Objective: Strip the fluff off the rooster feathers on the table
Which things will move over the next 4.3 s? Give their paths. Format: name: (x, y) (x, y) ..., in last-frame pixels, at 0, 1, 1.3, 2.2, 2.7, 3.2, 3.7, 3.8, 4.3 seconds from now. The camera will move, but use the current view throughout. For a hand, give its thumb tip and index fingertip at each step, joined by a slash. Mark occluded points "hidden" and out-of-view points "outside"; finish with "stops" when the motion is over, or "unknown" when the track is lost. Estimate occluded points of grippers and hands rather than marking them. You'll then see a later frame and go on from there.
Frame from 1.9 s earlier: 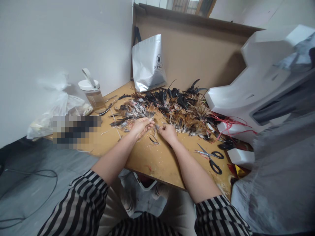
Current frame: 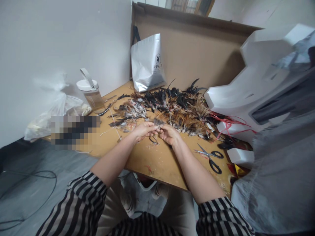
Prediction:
small bunch of brown and grey feathers: (158, 121) (157, 119) (157, 118) (155, 117) (157, 119) (158, 119) (150, 112) (150, 112) (153, 116)
brown feather with grey fluff: hidden hidden hidden hidden hidden hidden (156, 129) (156, 129) (164, 120)
left hand: (159, 128)/(159, 129) (158, 126)/(157, 128) (158, 126)/(157, 127) (156, 125)/(156, 125) (158, 126)/(157, 128) (159, 126)/(158, 129) (153, 119)/(153, 123) (153, 119)/(152, 123) (156, 123)/(156, 124)
right hand: (160, 126)/(160, 126) (158, 125)/(162, 127) (161, 123)/(164, 124) (162, 121)/(165, 124) (159, 123)/(162, 125) (159, 123)/(163, 127) (157, 130)/(159, 133) (155, 132)/(158, 134) (162, 123)/(162, 125)

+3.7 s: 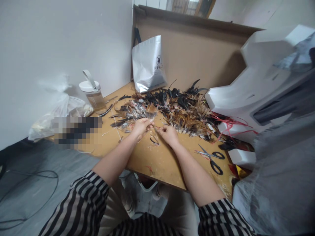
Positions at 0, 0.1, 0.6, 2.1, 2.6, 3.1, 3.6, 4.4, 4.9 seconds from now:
small bunch of brown and grey feathers: (151, 113) (151, 113) (154, 117) (158, 119) (152, 113) (151, 112) (151, 114) (155, 119) (154, 118)
brown feather with grey fluff: (157, 130) (157, 130) (165, 121) (160, 120) hidden hidden hidden hidden hidden
slender brown feather: hidden hidden hidden hidden hidden (159, 130) (161, 125) (158, 122) hidden
left hand: (154, 120)/(153, 124) (154, 120)/(153, 124) (156, 124)/(157, 125) (159, 127)/(158, 129) (155, 122)/(155, 125) (153, 120)/(153, 123) (154, 123)/(155, 124) (158, 125)/(157, 128) (157, 124)/(157, 125)
right hand: (158, 130)/(160, 133) (156, 132)/(159, 135) (162, 124)/(163, 126) (159, 124)/(160, 126) (158, 129)/(159, 130) (161, 136)/(162, 139) (164, 127)/(165, 128) (157, 130)/(159, 133) (161, 123)/(161, 125)

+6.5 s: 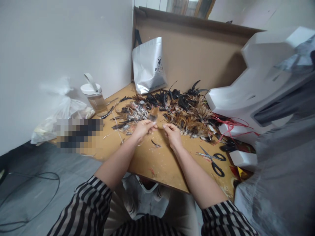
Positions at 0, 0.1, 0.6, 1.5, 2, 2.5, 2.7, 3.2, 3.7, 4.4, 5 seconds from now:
small bunch of brown and grey feathers: (154, 116) (148, 112) (141, 109) (146, 113) (145, 112) (144, 114) (144, 115) (146, 114) (152, 116) (155, 119) (156, 119)
clump of grey, white and dark feathers: hidden hidden (140, 101) (133, 101) (149, 100) (159, 128) (162, 128) stops
grey-brown downy feather: hidden hidden hidden hidden hidden hidden hidden (167, 129) (165, 120) (163, 120) (162, 121)
left hand: (156, 123)/(156, 127) (153, 120)/(152, 123) (146, 116)/(147, 118) (147, 122)/(148, 126) (146, 120)/(145, 122) (147, 121)/(145, 123) (147, 121)/(145, 123) (148, 121)/(147, 122) (154, 122)/(155, 125) (157, 124)/(157, 126) (158, 125)/(157, 127)
right hand: (164, 125)/(164, 126) (166, 124)/(166, 125) (168, 118)/(167, 119) (137, 109)/(139, 107) (156, 104)/(154, 103) (167, 125)/(167, 122) (172, 128)/(170, 128) (167, 133)/(168, 135) (162, 123)/(163, 124) (161, 122)/(162, 125) (160, 123)/(160, 125)

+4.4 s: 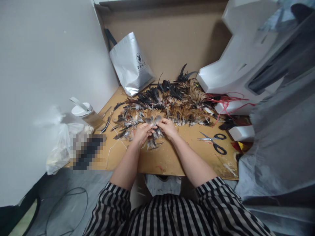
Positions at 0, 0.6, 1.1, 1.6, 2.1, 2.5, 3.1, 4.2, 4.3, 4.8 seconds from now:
small bunch of brown and grey feathers: (151, 121) (151, 120) (151, 120) (151, 120) (152, 120) (155, 119) (157, 119) (147, 117) (146, 116) (150, 118)
left hand: (153, 125)/(155, 126) (154, 125)/(155, 126) (155, 126)/(156, 127) (155, 126)/(156, 128) (156, 127)/(157, 129) (158, 128)/(158, 131) (155, 130)/(156, 135) (151, 123)/(153, 123) (151, 123)/(152, 124) (153, 125)/(153, 128)
right hand: (156, 123)/(158, 124) (156, 123)/(157, 125) (156, 124)/(157, 126) (155, 124)/(157, 126) (157, 123)/(158, 124) (156, 125)/(158, 129) (155, 128)/(158, 130) (156, 123)/(156, 125) (154, 126)/(153, 126) (154, 128)/(152, 130)

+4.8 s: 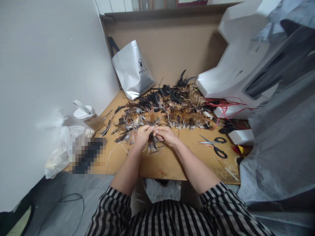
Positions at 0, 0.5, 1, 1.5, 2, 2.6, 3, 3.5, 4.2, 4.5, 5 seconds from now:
small bunch of brown and grey feathers: (151, 121) (129, 120) (120, 126) (117, 127) (116, 128) (127, 127) (144, 123) (150, 124) stops
narrow whitish feather: hidden hidden hidden hidden (135, 149) (148, 127) (152, 129) (155, 129) (155, 131) stops
left hand: (154, 128)/(154, 131) (134, 126)/(135, 125) (125, 131)/(126, 131) (123, 132)/(124, 131) (122, 132)/(122, 132) (131, 132)/(132, 131) (150, 127)/(151, 126) (154, 131)/(155, 131) stops
right hand: (155, 131)/(153, 133) (153, 136)/(152, 136) (140, 147)/(141, 149) (137, 147)/(138, 145) (134, 151)/(137, 149) (152, 135)/(152, 136) (156, 137)/(156, 139) (156, 128)/(156, 128) stops

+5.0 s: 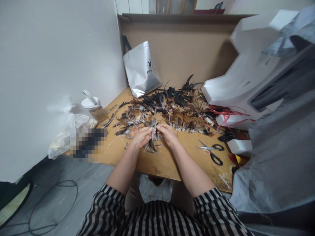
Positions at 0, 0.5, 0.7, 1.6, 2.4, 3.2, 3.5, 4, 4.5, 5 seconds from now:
small bunch of brown and grey feathers: (151, 123) (151, 123) (151, 123) (151, 122) (150, 121) (138, 119) (125, 120) (132, 118) (156, 123) (154, 123)
narrow whitish feather: (154, 129) (154, 129) (155, 129) (155, 127) (154, 127) (153, 125) (162, 123) (159, 126) (162, 124) (158, 125)
left hand: (153, 129)/(154, 129) (152, 129)/(153, 129) (153, 129)/(154, 129) (153, 129)/(154, 128) (152, 128)/(153, 127) (141, 125)/(142, 124) (130, 125)/(131, 125) (136, 124)/(136, 126) (154, 130)/(155, 129) (155, 130)/(155, 132)
right hand: (157, 127)/(156, 128) (156, 128)/(157, 129) (157, 128)/(157, 128) (158, 126)/(157, 127) (157, 127)/(157, 127) (165, 123)/(166, 124) (167, 122)/(168, 123) (164, 124)/(165, 125) (164, 124)/(164, 125) (163, 124)/(162, 126)

